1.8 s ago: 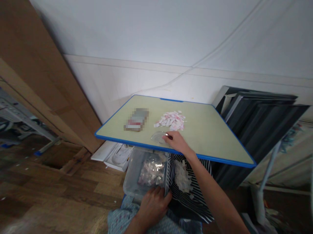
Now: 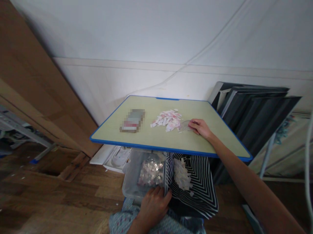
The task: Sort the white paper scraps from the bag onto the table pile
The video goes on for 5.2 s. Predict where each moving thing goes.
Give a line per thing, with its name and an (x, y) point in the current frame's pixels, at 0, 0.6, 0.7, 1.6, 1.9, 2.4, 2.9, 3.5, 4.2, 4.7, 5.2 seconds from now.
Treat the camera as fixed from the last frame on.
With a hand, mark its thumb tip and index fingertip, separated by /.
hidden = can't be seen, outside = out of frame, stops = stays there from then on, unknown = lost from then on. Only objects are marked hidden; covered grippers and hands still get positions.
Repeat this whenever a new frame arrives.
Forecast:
clear plastic protractor: (186, 125) (187, 128) (186, 127) (182, 130) (185, 135) (161, 137) (157, 141) (179, 126) (192, 126) (187, 129) (188, 133)
right hand: (188, 123)/(191, 127) (189, 125)/(192, 129) (189, 126)/(193, 130) (186, 131)/(190, 137) (189, 135)/(193, 143) (166, 137)/(171, 142) (160, 140)/(166, 144) (183, 126)/(184, 132) (195, 125)/(198, 130) (191, 128)/(194, 133) (191, 131)/(196, 136)

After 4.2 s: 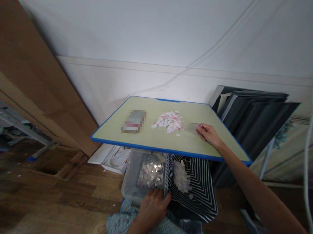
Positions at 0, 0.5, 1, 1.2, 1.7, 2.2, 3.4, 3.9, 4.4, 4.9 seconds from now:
clear plastic protractor: (193, 128) (187, 131) (189, 135) (192, 137) (192, 143) (191, 133) (184, 130) (184, 132) (184, 132) (182, 133)
right hand: (196, 127)/(199, 133) (192, 130)/(194, 135) (192, 133)/(196, 138) (192, 134)/(197, 139) (193, 139)/(199, 144) (194, 131)/(197, 137) (187, 129)/(193, 135) (188, 130)/(193, 137) (187, 131)/(193, 138) (184, 132)/(189, 138)

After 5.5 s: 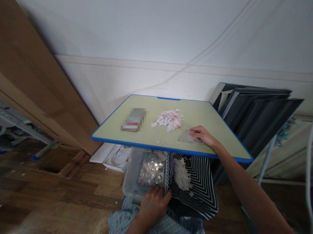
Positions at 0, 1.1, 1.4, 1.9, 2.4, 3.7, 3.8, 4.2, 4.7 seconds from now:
clear plastic protractor: (187, 137) (190, 141) (191, 143) (191, 142) (187, 134) (153, 139) (153, 139) (151, 137) (190, 120)
right hand: (188, 134)/(196, 139) (192, 138)/(200, 142) (193, 139)/(201, 143) (193, 140)/(201, 143) (190, 132)/(197, 138) (156, 137)/(164, 141) (155, 139)/(163, 142) (156, 136)/(164, 142) (193, 117)/(193, 122)

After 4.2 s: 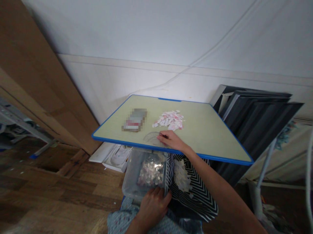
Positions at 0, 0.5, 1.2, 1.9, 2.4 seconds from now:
clear plastic protractor: (153, 138) (191, 121) (186, 127) (188, 131) (189, 130)
right hand: (157, 137)/(165, 142) (194, 119)/(194, 124) (189, 125)/(192, 130) (190, 128)/(195, 134) (192, 127)/(196, 133)

